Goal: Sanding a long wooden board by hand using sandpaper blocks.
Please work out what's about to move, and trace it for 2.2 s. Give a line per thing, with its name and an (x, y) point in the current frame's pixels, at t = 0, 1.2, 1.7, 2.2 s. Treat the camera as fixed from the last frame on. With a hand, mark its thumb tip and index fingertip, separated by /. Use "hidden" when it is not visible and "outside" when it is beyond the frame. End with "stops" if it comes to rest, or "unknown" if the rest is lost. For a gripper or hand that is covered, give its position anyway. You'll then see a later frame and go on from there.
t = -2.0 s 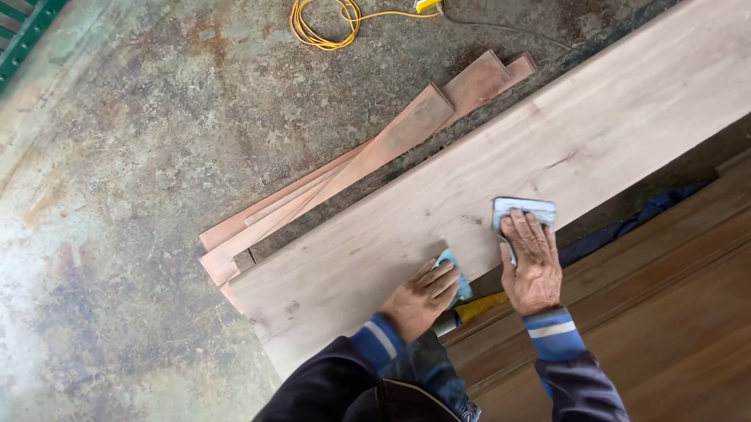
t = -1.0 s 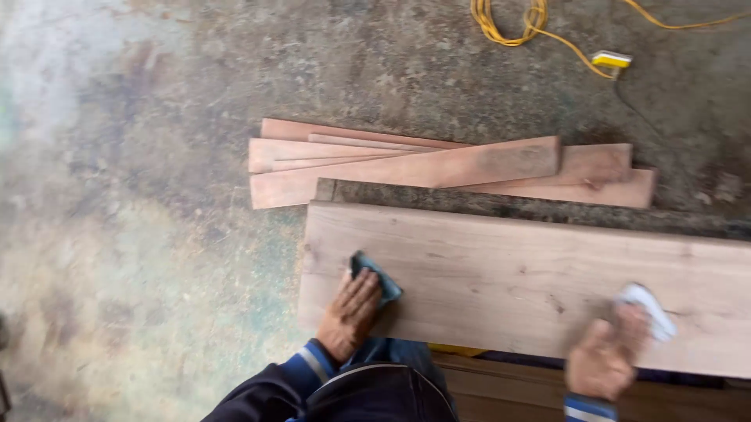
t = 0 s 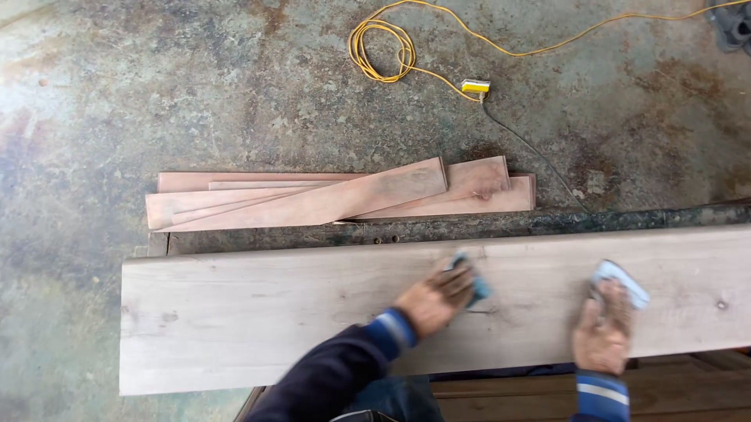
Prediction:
blue sandpaper piece: (468, 280) (418, 257) (328, 286) (374, 281)
grey-white sanding pad: (618, 288) hidden hidden (661, 275)
left hand: (450, 299)/(467, 282) (417, 291)/(419, 262) (346, 299)/(340, 274) (379, 307)/(385, 284)

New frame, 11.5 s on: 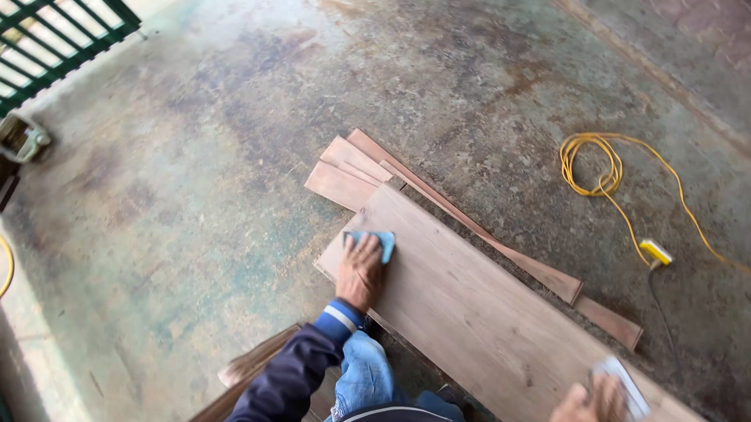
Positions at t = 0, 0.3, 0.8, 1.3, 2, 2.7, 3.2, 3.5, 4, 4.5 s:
blue sandpaper piece: (370, 246) (368, 274) (354, 268) (355, 223) (457, 277) (532, 319) (506, 294) (459, 267) (536, 342) (461, 289)
grey-white sanding pad: hidden (423, 242) (403, 203) (450, 312) outside outside outside outside outside outside
left hand: (373, 268)/(377, 252) (361, 299)/(380, 278) (341, 291)/(365, 270) (348, 242)/(370, 227) (453, 305)/(479, 287) (542, 340)/(557, 335) (493, 318)/(518, 305) (450, 294)/(471, 285) (520, 370)/(536, 357) (456, 319)/(472, 305)

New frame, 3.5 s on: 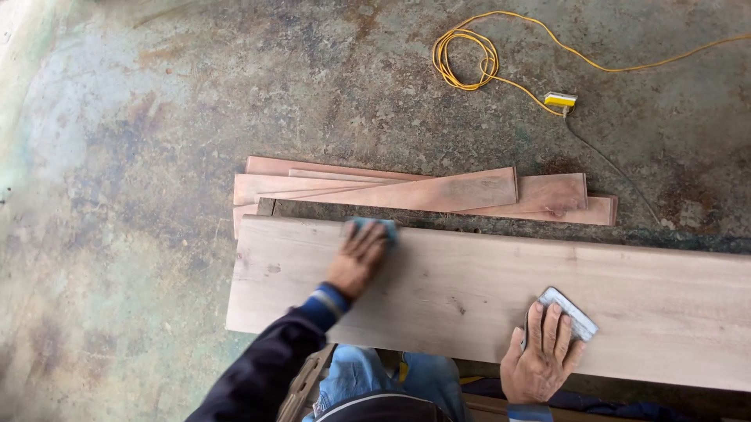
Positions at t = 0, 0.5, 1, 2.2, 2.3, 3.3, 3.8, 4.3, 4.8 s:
blue sandpaper piece: (372, 232) (469, 258) (384, 252) (390, 300) (368, 293) (242, 300) (381, 342) (384, 329) (400, 326)
grey-white sanding pad: (563, 318) (587, 325) (578, 331) (553, 312) (550, 315) (240, 270) (229, 266) (241, 268) (207, 257)
left hand: (378, 261)/(391, 241) (467, 291)/(475, 272) (393, 281)/(400, 260) (397, 326)/(405, 311) (366, 327)/(377, 309) (217, 289)/(240, 285) (231, 325)/(252, 284) (239, 305)/(260, 285) (204, 295)/(227, 269)
right hand: (516, 332)/(537, 307) (546, 334)/(562, 316) (543, 332)/(563, 315) (520, 319)/(540, 297) (518, 324)/(538, 302) (231, 353)/(266, 293) (361, 345)/(375, 338) (355, 341)/(358, 326) (371, 333)/(381, 327)

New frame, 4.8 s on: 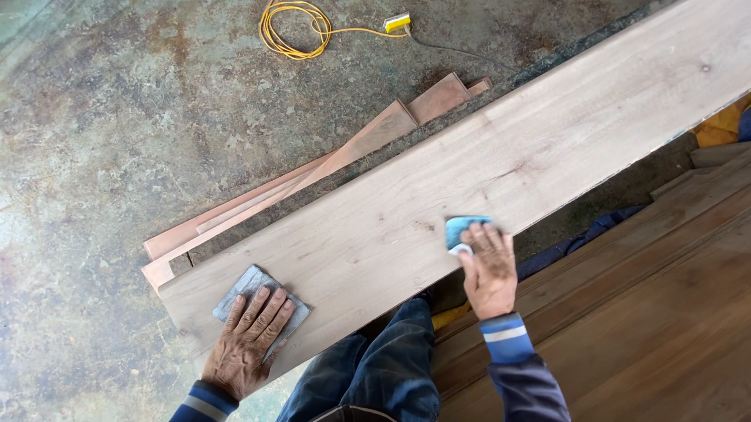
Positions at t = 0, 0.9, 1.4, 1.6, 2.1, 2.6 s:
blue sandpaper piece: (468, 234) (499, 223) (504, 215) (392, 288) (424, 269) (414, 263)
right hand: (450, 259)/(453, 248) (457, 261)/(456, 246) (451, 265)/(446, 256) (400, 294)/(399, 282) (422, 283)/(417, 269) (398, 291)/(389, 267)

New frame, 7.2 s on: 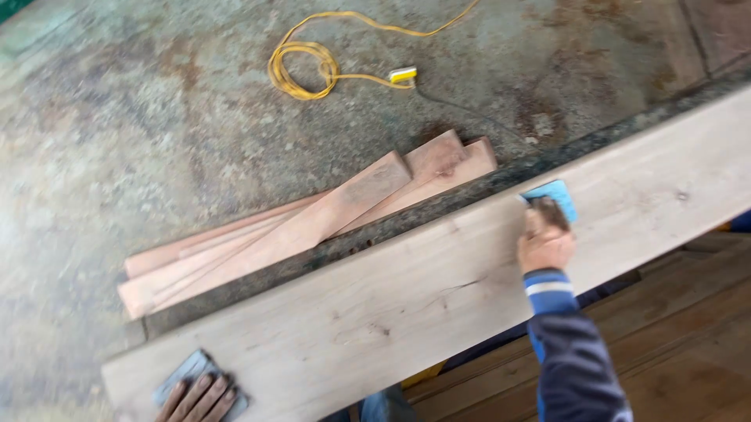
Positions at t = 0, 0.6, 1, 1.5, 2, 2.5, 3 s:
blue sandpaper piece: (548, 204) (486, 225) (430, 229) (432, 247) (372, 264) (302, 274) (281, 276)
grey-white sanding pad: (201, 392) (238, 369) (231, 360) (212, 357) (221, 356) (205, 365) (201, 368)
left hand: (218, 407)/(237, 385) (255, 413)/(270, 366) (244, 404)/(260, 354) (229, 396)/(239, 355) (235, 399)/(247, 354) (224, 413)/(233, 370) (221, 410)/(232, 369)
right hand: (514, 215)/(516, 211) (457, 249)/(459, 230) (403, 251)/(397, 233) (406, 257)/(403, 240) (359, 286)/(355, 275) (308, 303)/(294, 277) (306, 289)/(289, 269)

